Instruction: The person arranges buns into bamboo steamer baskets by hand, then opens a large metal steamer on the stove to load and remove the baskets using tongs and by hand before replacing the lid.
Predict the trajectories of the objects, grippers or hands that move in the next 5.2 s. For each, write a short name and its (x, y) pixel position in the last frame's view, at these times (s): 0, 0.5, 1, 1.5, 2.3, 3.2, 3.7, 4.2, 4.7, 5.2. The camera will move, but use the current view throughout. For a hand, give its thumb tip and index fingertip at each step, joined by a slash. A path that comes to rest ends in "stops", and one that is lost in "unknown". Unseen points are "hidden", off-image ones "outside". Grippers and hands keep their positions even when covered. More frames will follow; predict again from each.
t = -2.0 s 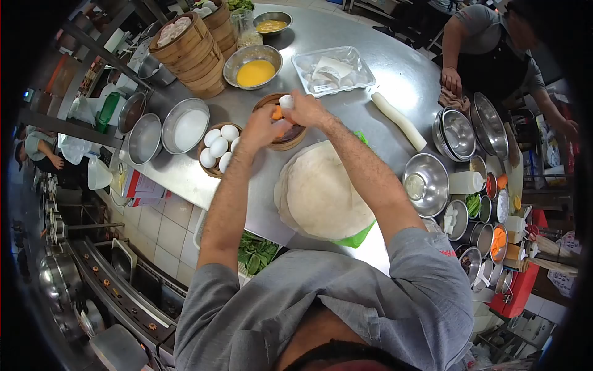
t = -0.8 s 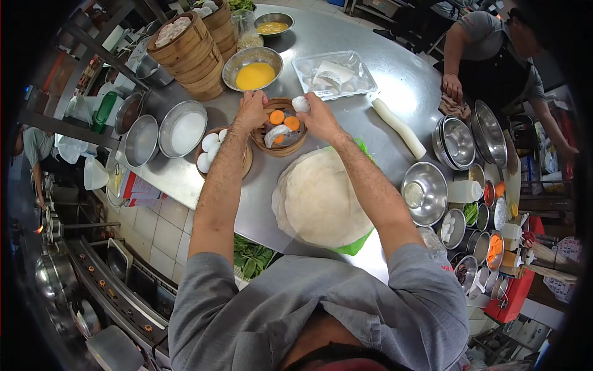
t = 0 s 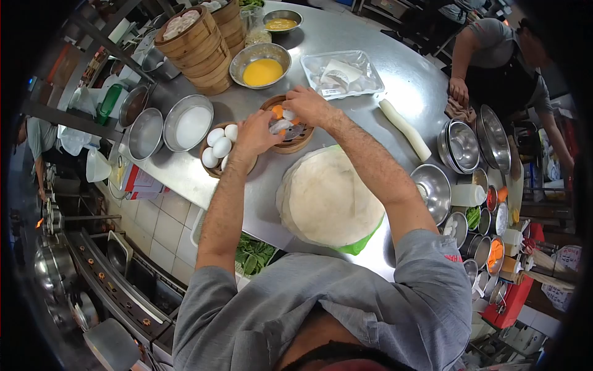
white crescent dumpling: hidden hidden hidden hidden hidden hidden (302, 74) (265, 106) (272, 117) (270, 116)
left hand: (279, 137)/(274, 119) (279, 137)/(276, 124) (285, 136)/(276, 124) (283, 136)/(274, 123) (283, 135)/(274, 124) (281, 128)/(272, 119) (274, 118)/(273, 109) (263, 126)/(259, 113) (264, 130)/(267, 109) (279, 132)/(270, 130)
right hand: (296, 115)/(285, 108) (297, 119)/(283, 113) (298, 120)/(288, 105) (296, 117)/(284, 108) (302, 113)/(288, 108) (328, 77)/(326, 61) (306, 80)/(310, 72) (272, 112)/(275, 103) (295, 98)/(295, 86) (297, 123)/(284, 110)

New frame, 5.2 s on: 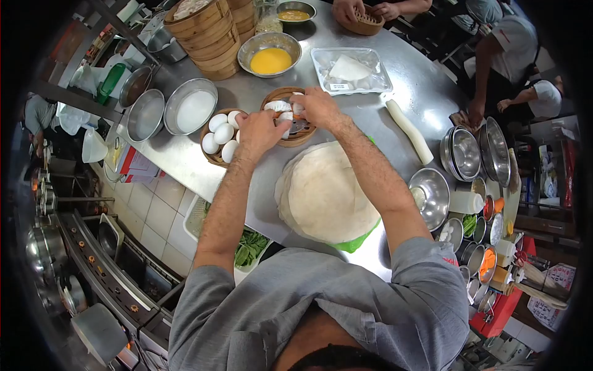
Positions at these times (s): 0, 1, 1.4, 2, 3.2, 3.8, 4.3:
small bamboo steamer basket with carrot slices: (289, 117) (289, 117) (289, 117) (289, 117) (293, 117) (197, 216) (110, 278)
white crescent dumpling: (298, 106) (298, 101) (298, 101) (297, 107) (300, 98) (199, 163) (103, 252)
white crescent dumpling: (285, 122) (288, 120) (291, 122) (294, 124) (297, 119) (221, 189) (119, 263)
white crescent dumpling: (277, 106) (277, 106) (281, 105) (281, 106) (278, 100) (196, 164) (110, 251)
left hand: (285, 122)/(275, 119) (277, 126)/(279, 119) (269, 120)/(274, 107) (269, 112)/(279, 100) (190, 277)/(183, 271) (126, 358)/(116, 354) (102, 343)/(93, 336)
right hand: (303, 115)/(291, 101) (293, 129)/(294, 116) (299, 123)/(299, 107) (306, 113)/(293, 100) (318, 108)/(319, 110) (236, 162)/(247, 173) (113, 256)/(113, 247)

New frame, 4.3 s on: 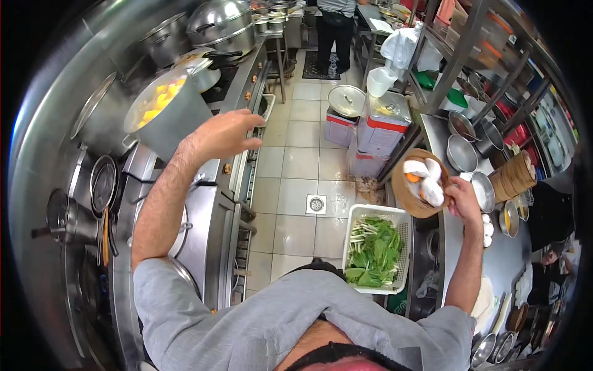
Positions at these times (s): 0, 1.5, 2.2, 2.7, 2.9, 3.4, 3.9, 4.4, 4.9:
small bamboo steamer basket with carrot slices: (421, 183) (401, 100) (345, 40) (302, 24) (296, 18) (282, 2) outside hidden hidden
domed steel steamer lid: (221, 19) (221, 19) (225, 16) (224, 19) (220, 20) (194, 12) (189, 14) (195, 14) (200, 14)
white crescent dumpling: (433, 169) (409, 99) (352, 36) (305, 19) (296, 13) outside outside hidden hidden
white crescent dumpling: (432, 192) (402, 107) (351, 43) (309, 24) (302, 18) (287, 0) outside hidden hidden
white crescent dumpling: (415, 168) (400, 100) (347, 43) (300, 26) (292, 20) (276, 3) outside hidden hidden
left hand: (256, 144)/(258, 123) (317, 6)/(320, 1) outside outside outside outside outside outside outside
right hand: (448, 189)/(443, 183) (411, 106)/(413, 109) (359, 39)/(359, 41) (314, 19)/(314, 21) (306, 12)/(304, 14) outside outside (205, 14)/(201, 16) (203, 16)/(201, 18)

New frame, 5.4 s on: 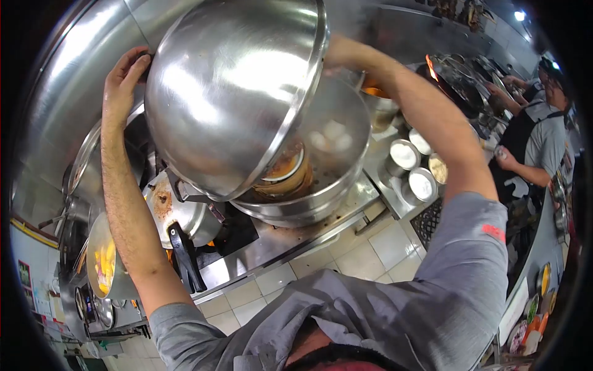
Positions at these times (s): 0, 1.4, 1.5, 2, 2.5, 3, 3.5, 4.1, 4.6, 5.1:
small bamboo steamer basket with carrot slices: hidden (256, 99) (254, 98) (264, 96) (258, 101) (251, 106) (277, 97) (263, 100) (291, 78) (423, 132)
domed steel steamer lid: (233, 95) (185, 87) (187, 86) (194, 90) (216, 91) (185, 95) (212, 92) (201, 86) (171, 88) (279, 117)
white crescent dumpling: hidden hidden hidden hidden hidden hidden hidden hidden (290, 58) (424, 107)
white crescent dumpling: hidden hidden hidden hidden hidden hidden hidden hidden (288, 75) (422, 130)
white crescent dumpling: hidden hidden hidden hidden hidden hidden hidden hidden (271, 71) (406, 117)
left hand: (144, 58)/(148, 49) (116, 74)/(123, 66) (115, 74)/(122, 66) (115, 77)/(121, 68) (130, 62)/(135, 55) (117, 72)/(124, 65) (131, 62)/(137, 55) (130, 62)/(136, 54) (112, 76)/(118, 69) (222, 43)/(218, 33)
right hand: (307, 51)/(308, 48) (279, 74)/(287, 78) (264, 76)/(273, 81) (265, 79)/(271, 81) (270, 71)/(274, 77) (261, 85)/(268, 90) (271, 78)/(276, 82) (271, 78)/(275, 83) (317, 59)/(317, 60) (452, 121)/(454, 119)

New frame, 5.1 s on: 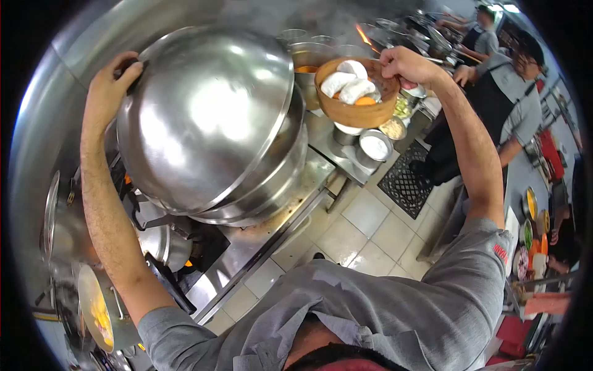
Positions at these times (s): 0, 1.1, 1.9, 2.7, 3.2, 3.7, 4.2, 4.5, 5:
small bamboo steamer basket with carrot slices: (358, 92) (354, 311) (362, 352) outside outside outside outside outside outside
domed steel steamer lid: (206, 119) (198, 189) stops
white crescent dumpling: (353, 68) (366, 300) (376, 343) outside outside outside outside outside outside
white crescent dumpling: (357, 90) (348, 314) (355, 361) outside outside outside outside outside outside
white crescent dumpling: (336, 83) (345, 301) (356, 346) outside outside outside outside outside outside
left hand: (138, 64)/(134, 55) (333, 309)/(340, 296) (345, 354)/(354, 337) outside outside outside outside outside outside
right hand: (385, 74)/(388, 71) (380, 315)/(383, 309) (356, 368)/(362, 361) outside outside outside outside outside outside

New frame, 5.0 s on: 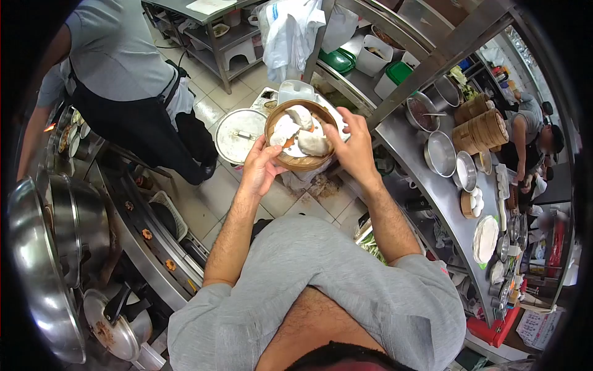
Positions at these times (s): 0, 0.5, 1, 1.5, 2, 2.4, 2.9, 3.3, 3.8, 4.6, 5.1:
small bamboo steamer basket with carrot slices: (300, 134) (309, 135) (312, 136) (300, 137) (254, 139) (208, 141) (299, 137) (392, 155) (410, 145) (396, 164) hidden
white crescent dumpling: (300, 115) (311, 116) (309, 119) (298, 118) (249, 118) (208, 127) (296, 121) (395, 141) (408, 133) hidden hidden
white crescent dumpling: (312, 143) (319, 143) (318, 145) (313, 142) (273, 140) (228, 145) (299, 149) (396, 163) (418, 151) hidden hidden
white crescent dumpling: (284, 130) (292, 129) (296, 131) (284, 136) (242, 142) (200, 154) (275, 132) (379, 150) (404, 149) hidden hidden
left hand: (278, 147)/(277, 132) (292, 151)/(277, 117) (294, 150)/(286, 128) (267, 132)/(267, 135) (226, 145)/(226, 145) (183, 153)/(187, 153) (256, 124)/(258, 127) (373, 141)/(371, 143) (398, 144)/(390, 142) (317, 169)/(315, 165) (395, 341)/(388, 338)
right hand: (329, 127)/(341, 108) (339, 134)/(331, 131) (337, 134)/(334, 127) (329, 127)/(321, 129) (288, 117)/(279, 111) (258, 131)/(238, 126) (324, 165)/(319, 158) (435, 183)/(438, 176) (440, 171)/(441, 166) (329, 147)/(327, 144) (227, 275)/(222, 274)

